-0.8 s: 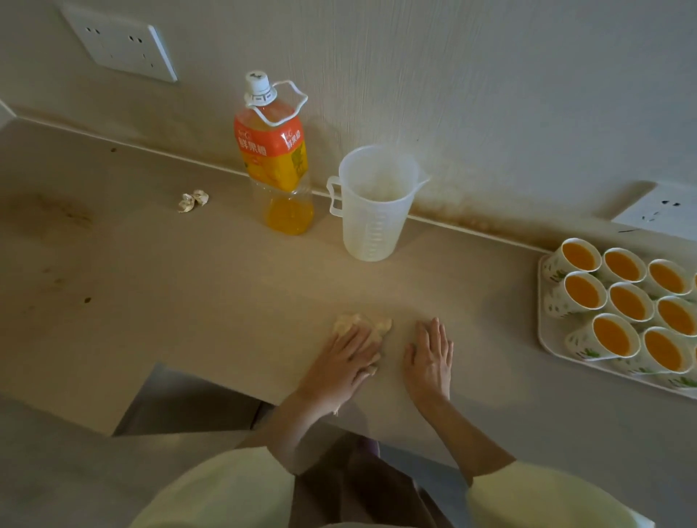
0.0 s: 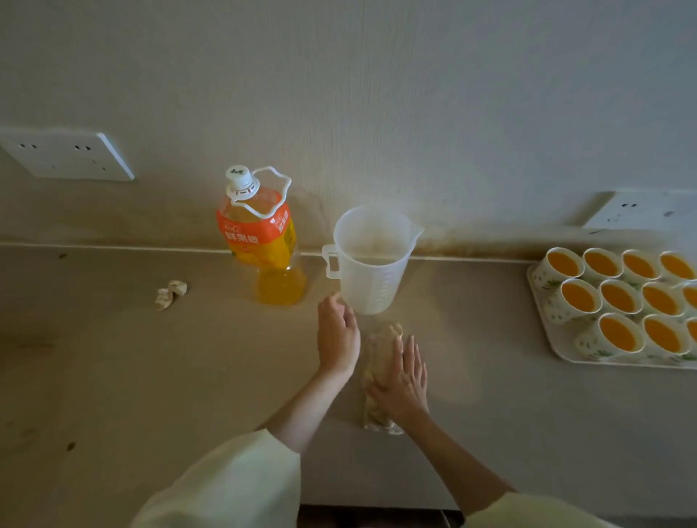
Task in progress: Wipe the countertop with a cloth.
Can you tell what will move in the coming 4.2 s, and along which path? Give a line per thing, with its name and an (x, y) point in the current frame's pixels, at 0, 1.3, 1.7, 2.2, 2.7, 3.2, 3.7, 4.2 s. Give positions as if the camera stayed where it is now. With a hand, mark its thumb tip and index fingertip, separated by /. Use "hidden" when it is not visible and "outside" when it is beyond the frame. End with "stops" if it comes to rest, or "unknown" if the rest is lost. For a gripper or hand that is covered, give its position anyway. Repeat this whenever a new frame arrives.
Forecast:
beige cleaning cloth: (381, 376) (424, 273) (424, 275) (421, 318) (423, 321) (430, 320) (477, 288) (472, 297)
translucent plastic measuring jug: (372, 260) (381, 266) (388, 251) (376, 260) (376, 257) stops
left hand: (346, 305)/(338, 290) (345, 241)/(349, 241) (349, 224)/(349, 226) (344, 232)/(346, 233) (343, 229)/(348, 236) (312, 238)/(327, 243) (467, 306)/(467, 294) (465, 326)/(476, 320)
right hand: (369, 375)/(399, 338) (425, 247)/(416, 254) (431, 252)/(418, 252) (428, 301)/(421, 290) (428, 302)/(419, 297) (439, 305)/(437, 294) (486, 294)/(479, 285) (467, 318)/(468, 294)

